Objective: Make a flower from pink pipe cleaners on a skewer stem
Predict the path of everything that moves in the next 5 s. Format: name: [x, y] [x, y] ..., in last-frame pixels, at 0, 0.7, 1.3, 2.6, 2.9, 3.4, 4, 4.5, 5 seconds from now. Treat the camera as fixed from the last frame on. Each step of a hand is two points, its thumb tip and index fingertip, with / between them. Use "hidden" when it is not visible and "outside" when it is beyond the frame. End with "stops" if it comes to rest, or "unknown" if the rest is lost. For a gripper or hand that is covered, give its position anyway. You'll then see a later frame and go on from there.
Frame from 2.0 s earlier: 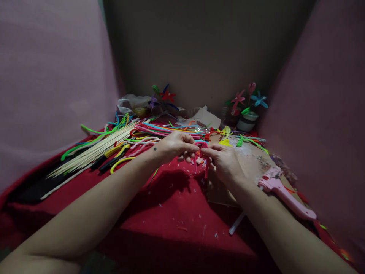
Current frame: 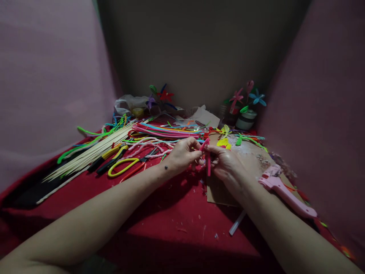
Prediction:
pink pipe cleaner petal: [206, 150] [208, 149] [206, 151] [199, 142] [199, 140] [201, 141] [202, 141] [205, 142] [204, 146]
left hand: [205, 154]/[203, 151] [207, 152]/[206, 156] [206, 155]/[204, 159] [195, 148]/[195, 146] [193, 147]/[195, 147] [196, 148]/[199, 146] [198, 148]/[202, 147] [202, 147]/[202, 145] [200, 149]/[198, 152]
right hand: [205, 148]/[207, 148] [207, 146]/[209, 147] [205, 144]/[208, 144] [206, 141]/[209, 142] [203, 146]/[204, 149] [201, 145]/[203, 149] [200, 146]/[201, 155] [203, 144]/[204, 147] [203, 144]/[204, 148]

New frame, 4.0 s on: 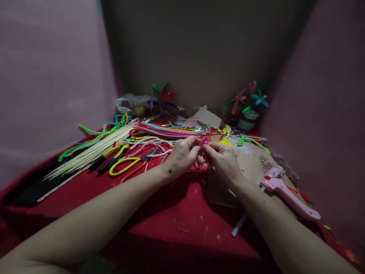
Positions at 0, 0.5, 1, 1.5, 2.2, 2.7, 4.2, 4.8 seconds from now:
pink pipe cleaner petal: [205, 142] [208, 142] [207, 146] [208, 145] [207, 143] [202, 146] [201, 153] [199, 153]
left hand: [201, 148]/[205, 147] [204, 148]/[204, 146] [202, 149]/[200, 152] [208, 158]/[207, 146] [203, 149]/[201, 150] stops
right hand: [203, 146]/[203, 156] [205, 144]/[206, 148] [205, 144]/[207, 149] [205, 145]/[207, 149] [203, 145]/[207, 151] [199, 149]/[203, 156] [198, 154]/[198, 158] [195, 156]/[197, 161]

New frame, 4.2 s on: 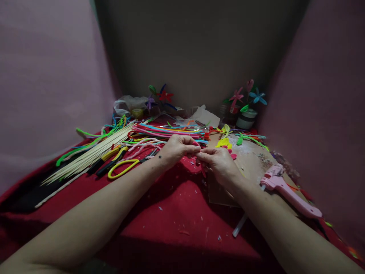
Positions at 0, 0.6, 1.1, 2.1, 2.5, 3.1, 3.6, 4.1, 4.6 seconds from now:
pink pipe cleaner petal: [200, 153] [197, 153] [199, 152] [199, 151] [197, 152] [208, 143] [206, 144] stops
left hand: [201, 150]/[201, 151] [201, 148]/[199, 152] [199, 147]/[198, 150] [197, 150]/[198, 150] [200, 145]/[198, 150] [195, 130]/[194, 140] [208, 158]/[207, 161] [204, 152]/[202, 151] [204, 153]/[200, 157]
right hand: [196, 155]/[197, 158] [193, 156]/[196, 161] [197, 155]/[199, 158] [196, 156]/[199, 160] [195, 155]/[199, 161] [204, 144]/[205, 145] [202, 147]/[206, 153] [203, 148]/[204, 151] [205, 145]/[209, 150]

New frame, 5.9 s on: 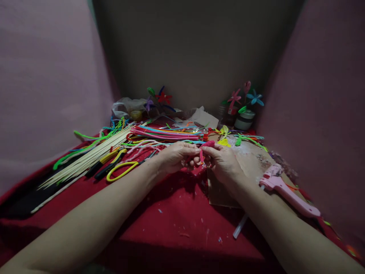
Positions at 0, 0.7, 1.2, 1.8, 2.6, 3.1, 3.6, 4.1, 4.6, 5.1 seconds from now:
pink pipe cleaner petal: [206, 146] [208, 146] [210, 144] [210, 144] [196, 135] [225, 144] [224, 152] stops
long pink pipe cleaner: hidden hidden hidden hidden hidden hidden hidden hidden [168, 130] [184, 127]
left hand: [203, 151]/[201, 158] [201, 153]/[199, 154] [204, 153]/[203, 161] [204, 152]/[201, 160] [195, 145]/[190, 150] [221, 150]/[213, 155] [184, 131]/[184, 132] [172, 134]/[174, 136] [162, 130]/[163, 132] [189, 129]/[187, 130]
right hand: [203, 149]/[204, 151] [203, 150]/[209, 153] [203, 147]/[205, 150] [206, 143]/[205, 150] [203, 145]/[200, 157] [180, 176]/[185, 181] [182, 174]/[189, 181] stops

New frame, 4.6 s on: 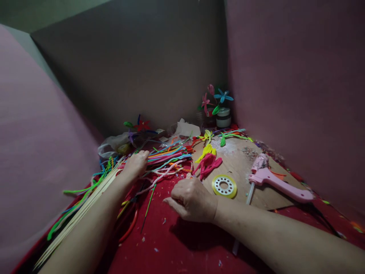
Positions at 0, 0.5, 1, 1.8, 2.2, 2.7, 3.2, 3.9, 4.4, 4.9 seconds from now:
long pink pipe cleaner: [153, 157] [163, 151] [179, 164] [180, 171] [177, 175] [177, 172] [173, 174] [168, 172] [164, 170] [161, 167]
left hand: [147, 159]/[149, 161] [168, 151]/[167, 151] [187, 156]/[181, 158] [177, 174]/[180, 174] [179, 174]/[182, 175] [181, 175]/[181, 186] [173, 171]/[176, 173] [174, 177]/[175, 179] [173, 175]/[175, 179] [173, 174]/[174, 178]
right hand: [167, 202]/[178, 206] [166, 201]/[177, 204] [173, 183]/[173, 183] [181, 167]/[181, 169] [180, 182]/[178, 188] [181, 194]/[178, 199] [175, 183]/[172, 191] [177, 181]/[171, 192] [177, 181]/[172, 191] [176, 178]/[174, 188]

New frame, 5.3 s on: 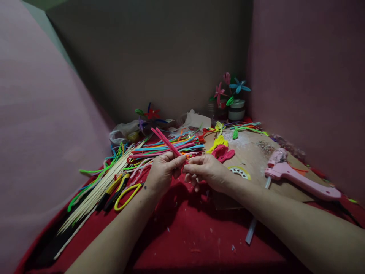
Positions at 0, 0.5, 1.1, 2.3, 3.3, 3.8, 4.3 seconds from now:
long pink pipe cleaner: [175, 151] [175, 152] [175, 153] [180, 152] [181, 163] [184, 159] [181, 155]
left hand: [186, 158]/[183, 164] [190, 159]/[183, 169] [185, 157]/[179, 162] [186, 161]/[189, 162] [183, 163]/[184, 160] [187, 165]/[184, 173] [183, 161]/[182, 164]
right hand: [185, 167]/[185, 174] [190, 169]/[192, 180] [187, 166]/[189, 173] [190, 165]/[190, 166] [187, 165]/[189, 172] [187, 169]/[189, 177] [185, 166]/[187, 172]

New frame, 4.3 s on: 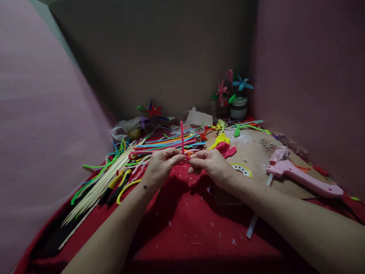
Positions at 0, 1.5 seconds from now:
long pink pipe cleaner: [183, 151] [191, 161]
left hand: [185, 156]/[185, 160] [194, 168]/[191, 171]
right hand: [188, 162]/[189, 167] [193, 156]/[196, 158]

